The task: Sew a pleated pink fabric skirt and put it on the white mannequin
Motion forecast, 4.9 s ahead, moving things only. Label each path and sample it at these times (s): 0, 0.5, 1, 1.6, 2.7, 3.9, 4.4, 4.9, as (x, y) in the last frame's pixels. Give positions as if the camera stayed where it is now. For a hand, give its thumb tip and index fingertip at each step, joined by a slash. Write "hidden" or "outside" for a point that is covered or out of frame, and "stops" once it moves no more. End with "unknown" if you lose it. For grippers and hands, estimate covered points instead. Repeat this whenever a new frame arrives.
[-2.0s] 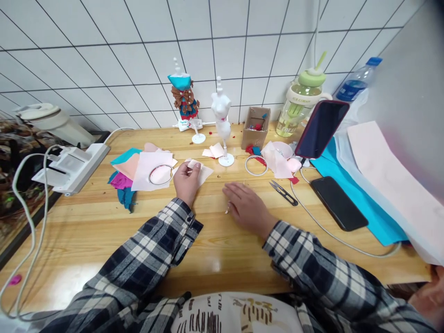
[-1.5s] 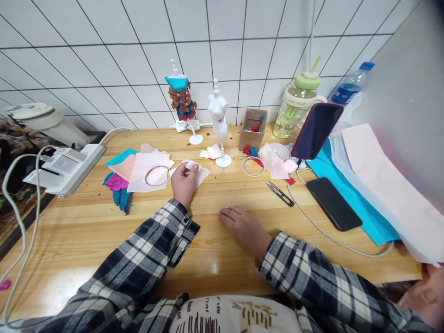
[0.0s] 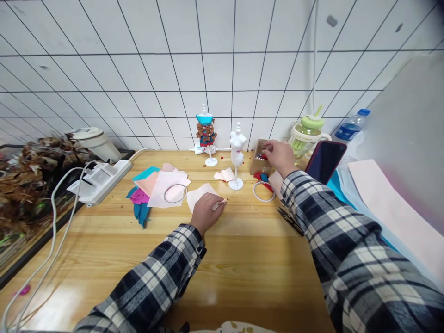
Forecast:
long pale pink fringed fabric strip: (217, 204) (225, 211) (241, 221) (240, 223) (234, 211) (221, 220) (221, 221) (255, 198)
left hand: (224, 203)/(225, 202) (231, 212)/(227, 211) (239, 226)/(237, 224) (236, 221)/(236, 222) (213, 204)/(211, 209) (212, 204)/(212, 210) (211, 203)/(214, 203) (226, 210)/(229, 211)
right hand: (266, 151)/(264, 147) (248, 211)/(249, 202) (244, 217)/(238, 218) (247, 219)/(241, 204) (258, 209)/(256, 211) (240, 226)/(239, 203) (228, 236)/(230, 205) unknown

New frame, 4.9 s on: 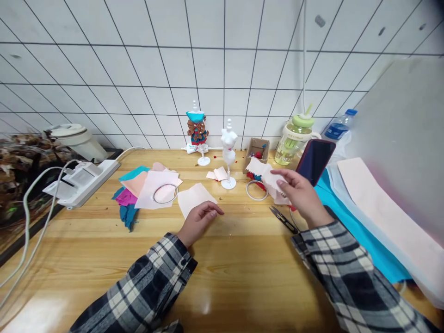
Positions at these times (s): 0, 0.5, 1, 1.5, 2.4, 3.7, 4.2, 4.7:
long pale pink fringed fabric strip: (246, 198) (272, 180) stops
small folded pale pink fabric piece: (221, 173) (221, 173) (221, 173) (221, 186) (221, 213) (225, 223) (227, 220) (230, 220)
left hand: (217, 210)/(220, 212) (203, 207)/(201, 199) (171, 191)/(173, 187) (220, 179)/(224, 179) (218, 210)/(214, 202) (223, 213)/(223, 216) (226, 218)/(223, 218) (226, 225)/(227, 226)

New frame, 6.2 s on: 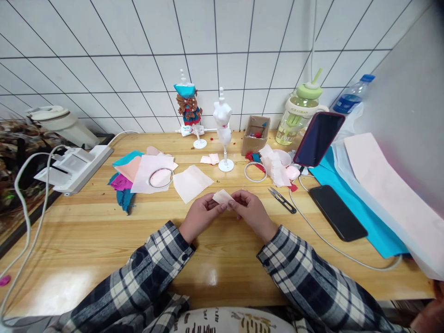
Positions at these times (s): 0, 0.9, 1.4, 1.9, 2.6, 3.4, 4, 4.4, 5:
small folded pale pink fabric piece: (223, 198) (226, 202) (220, 187) (217, 184) (220, 188) (222, 189) (220, 188) (225, 192) (227, 193)
black thread snips: (283, 201) (283, 201) hidden hidden (229, 206) (229, 204) (231, 204) hidden hidden
left hand: (229, 205)/(228, 201) (230, 208)/(231, 199) (224, 193)/(223, 190) (221, 190)/(218, 188) (225, 193)/(221, 194) (226, 194)/(224, 195) (224, 193)/(221, 193) (229, 198)/(230, 193) (230, 200)/(230, 197)
right hand: (228, 202)/(229, 202) (229, 202)/(232, 203) (273, 190)/(281, 192) (252, 194)/(254, 198) (227, 208)/(227, 212) (227, 208)/(226, 210) (230, 206)/(232, 214) (232, 203)/(234, 214) (232, 203)/(236, 215)

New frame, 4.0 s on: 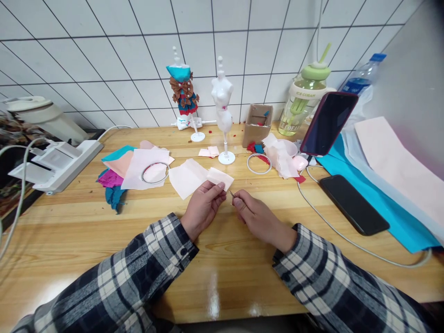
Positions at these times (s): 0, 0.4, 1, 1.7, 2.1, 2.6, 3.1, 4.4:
small folded pale pink fabric piece: (221, 179) (227, 183) (229, 184) (229, 184) (225, 181) stops
left hand: (226, 184)/(221, 185) (231, 189)/(231, 185) (232, 192)/(232, 189) (233, 192)/(233, 189) (230, 186)/(227, 185) (231, 187)/(228, 188) (233, 187)/(232, 186) (230, 187)/(227, 187)

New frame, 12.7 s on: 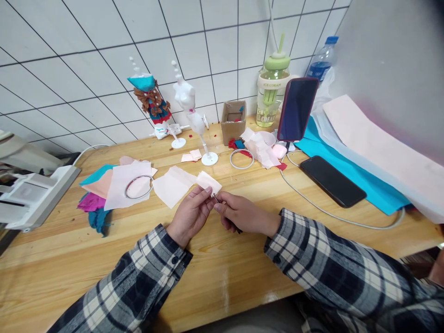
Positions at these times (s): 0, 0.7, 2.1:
black thread snips: (225, 211) (234, 191) (221, 209)
right hand: (215, 207)/(216, 210) (217, 198)/(220, 197) (214, 205)/(215, 208)

